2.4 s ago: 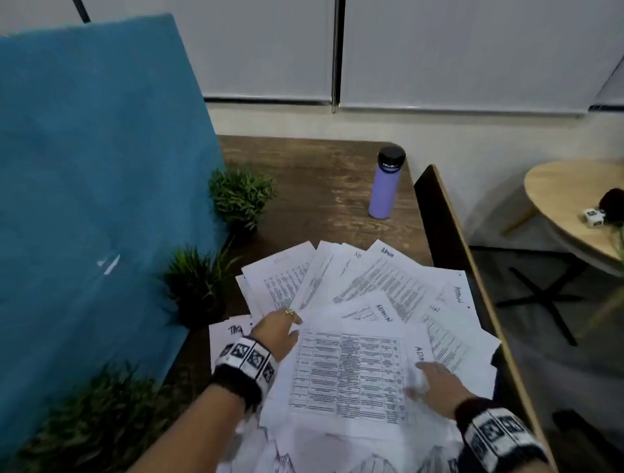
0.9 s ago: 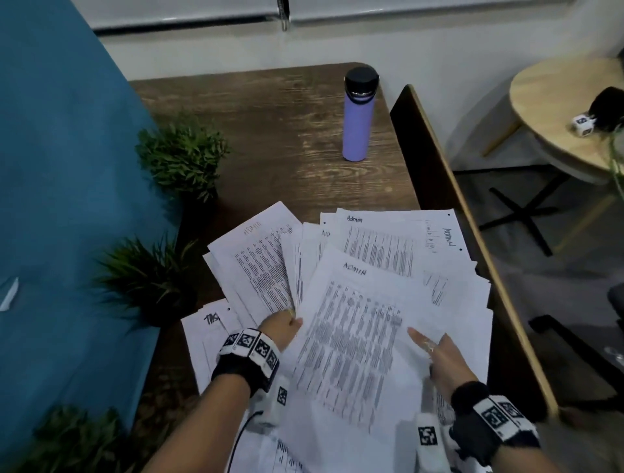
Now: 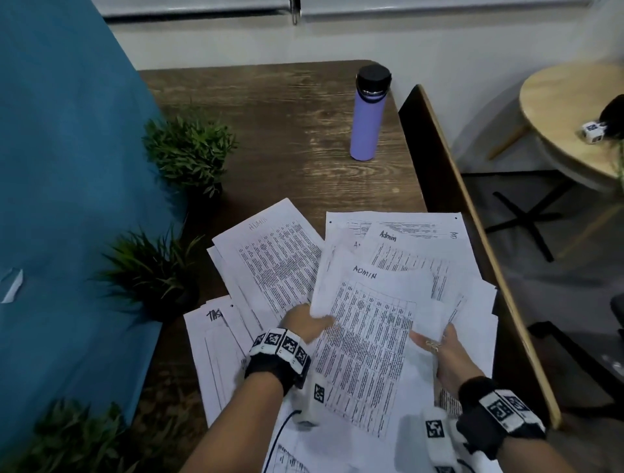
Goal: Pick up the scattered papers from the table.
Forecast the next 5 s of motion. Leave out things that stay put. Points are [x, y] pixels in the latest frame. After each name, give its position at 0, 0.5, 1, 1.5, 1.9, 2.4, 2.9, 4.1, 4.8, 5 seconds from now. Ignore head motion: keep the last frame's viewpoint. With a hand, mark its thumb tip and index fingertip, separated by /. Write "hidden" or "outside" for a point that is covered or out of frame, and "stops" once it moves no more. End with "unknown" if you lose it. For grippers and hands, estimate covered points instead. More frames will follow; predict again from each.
stack of printed white papers: [369, 341] [368, 333] [367, 316] [347, 264] [340, 293] [348, 243] [364, 240] [336, 228] [337, 233] [336, 233]
left hand: [331, 317]/[317, 309] [269, 307]/[219, 315] [237, 268]/[224, 268] [272, 272]/[280, 266] [281, 272]/[300, 281] [283, 271]/[287, 250] [279, 250]/[278, 266] [270, 242]/[274, 242] [274, 261]/[269, 251] [278, 263]/[270, 250]
right hand: [407, 327]/[426, 313] [403, 332]/[414, 327] [402, 308]/[411, 299] [382, 263]/[385, 256] [361, 288]/[372, 285] [383, 265]/[388, 232] [386, 270]/[408, 225] [383, 228]/[383, 208] [391, 211]/[402, 186] [437, 138]/[409, 169]

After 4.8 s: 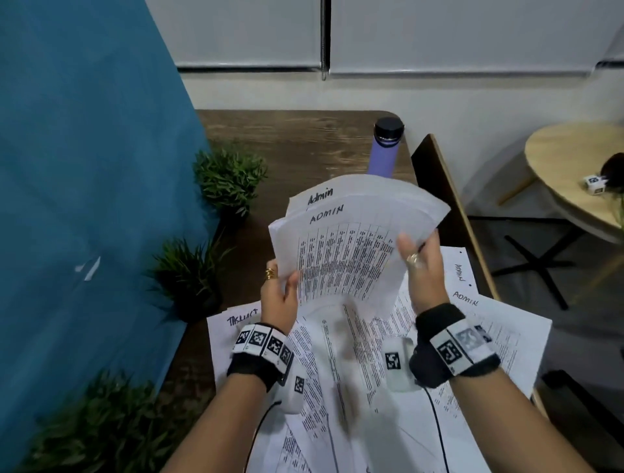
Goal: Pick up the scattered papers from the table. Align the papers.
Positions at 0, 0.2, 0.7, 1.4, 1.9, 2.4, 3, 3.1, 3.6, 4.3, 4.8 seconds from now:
stack of printed white papers: [351, 249] [350, 248] [342, 253] [347, 259] [447, 306] [409, 312] [417, 349] [410, 349] [385, 346] [424, 326] [420, 340]
left hand: [295, 271]/[291, 263] [298, 273]/[292, 261] [297, 267]/[288, 251] [302, 284]/[300, 306] [345, 350]/[317, 351] [327, 343]/[314, 337] [367, 343]/[357, 340] [359, 338]/[358, 345] [338, 374]/[328, 347] [277, 372]/[254, 373] [283, 358]/[263, 364]
right hand: [396, 230]/[407, 213] [431, 176]/[411, 199] [399, 188]/[426, 183] [377, 298]/[380, 282] [466, 365]/[475, 359] [411, 358]/[410, 366] [456, 377]/[467, 389] [443, 376]/[454, 387] [416, 366]/[412, 359] [459, 360]/[463, 355] [462, 370]/[474, 362]

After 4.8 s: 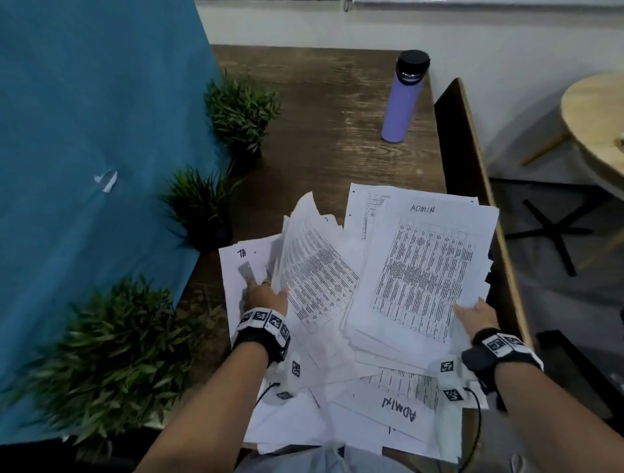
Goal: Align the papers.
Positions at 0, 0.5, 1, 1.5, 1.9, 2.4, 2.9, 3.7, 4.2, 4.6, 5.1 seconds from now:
stack of printed white papers: [421, 281] [420, 283] [399, 221] [368, 308] [375, 266] [395, 158] [374, 213] [375, 190] [384, 210] [428, 206] [474, 212]
left hand: [289, 286]/[270, 291] [299, 249]/[299, 215] [325, 180]/[312, 158] [318, 291]/[307, 276] [339, 256]/[320, 247] [330, 183]/[315, 160] [348, 199]/[317, 154] [320, 217]/[307, 212] [333, 251]/[319, 256] [386, 321]/[333, 278] [348, 308]/[337, 298]
right hand: [458, 307]/[471, 302] [453, 307]/[456, 302] [428, 299]/[428, 298] [441, 369]/[438, 331] [419, 282]/[424, 276] [434, 198]/[447, 171] [394, 239]/[402, 220] [391, 225]/[399, 214] [392, 251]/[398, 253] [465, 236]/[462, 228] [472, 249]/[481, 253]

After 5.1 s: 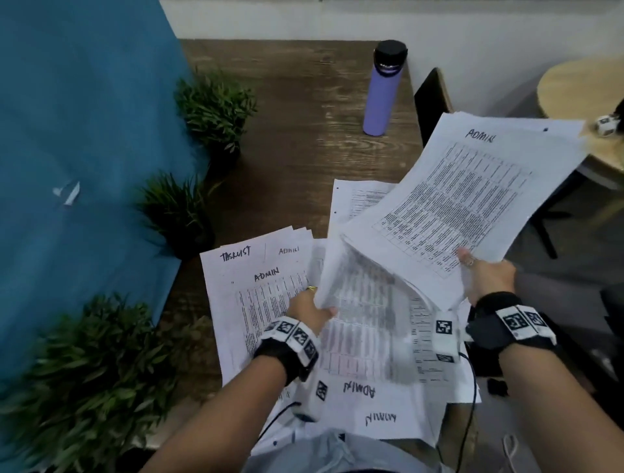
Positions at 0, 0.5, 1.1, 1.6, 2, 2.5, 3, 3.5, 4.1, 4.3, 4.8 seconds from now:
stack of printed white papers: [458, 205] [438, 237] [436, 257] [413, 276] [394, 288] [395, 287] [421, 277] [419, 281] [376, 238] [365, 250] [371, 284]
left hand: [337, 309]/[326, 299] [289, 319]/[222, 301] [284, 299]/[264, 295] [320, 299]/[307, 290] [322, 291]/[307, 296] [326, 306]/[305, 289] [276, 223]/[279, 222] [243, 98]/[241, 100] [299, 248]/[293, 239] [302, 232]/[298, 222] [313, 262]/[308, 264]
right hand: [458, 243]/[467, 246] [432, 301]/[464, 280] [439, 293]/[441, 317] [431, 307]/[432, 315] [411, 316]/[417, 320] [425, 298]/[421, 316] [436, 310]/[436, 326] [434, 307]/[436, 317] [454, 281]/[439, 256] [432, 266]/[430, 246] [423, 290]/[416, 262]

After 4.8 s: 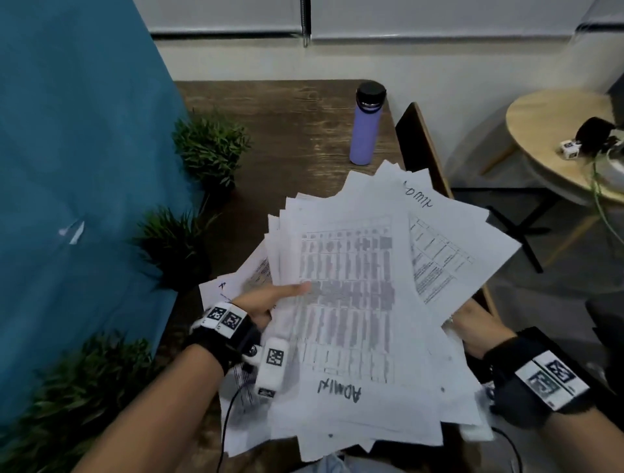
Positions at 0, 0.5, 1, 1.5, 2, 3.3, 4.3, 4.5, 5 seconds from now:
stack of printed white papers: [366, 307] [366, 298] [380, 230] [376, 263] [381, 226] [364, 229] [434, 271] [436, 272] [430, 259]
left hand: [309, 288]/[304, 291] [314, 289]/[308, 291] [311, 254]/[309, 224] [332, 277]/[329, 240] [339, 217]/[338, 216] [302, 239]/[299, 238] [277, 250]/[272, 252] [299, 257]/[274, 233] [290, 245]/[278, 243]
right hand: [415, 311]/[406, 285] [421, 288]/[413, 277] [413, 280]/[409, 265] [422, 283]/[406, 242] [425, 198]/[436, 183] [385, 239]/[390, 224] [447, 299]/[457, 301] [451, 299]/[452, 312] [441, 298]/[440, 299]

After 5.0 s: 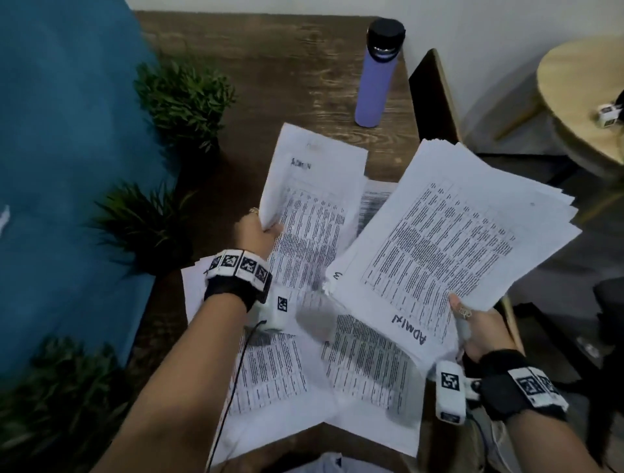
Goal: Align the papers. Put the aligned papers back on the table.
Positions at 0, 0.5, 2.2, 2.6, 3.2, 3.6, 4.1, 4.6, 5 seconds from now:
stack of printed white papers: [444, 249] [464, 244] hidden [476, 231] [456, 265] [460, 258] [437, 225] [449, 235] [412, 258]
left hand: [282, 227]/[268, 224] [244, 330]/[190, 328] [317, 294]/[305, 294] [332, 308]/[321, 297] [358, 321]/[336, 300] [341, 277]/[336, 282] [345, 234]/[337, 231] [302, 243]/[283, 238] [312, 242]/[286, 223]

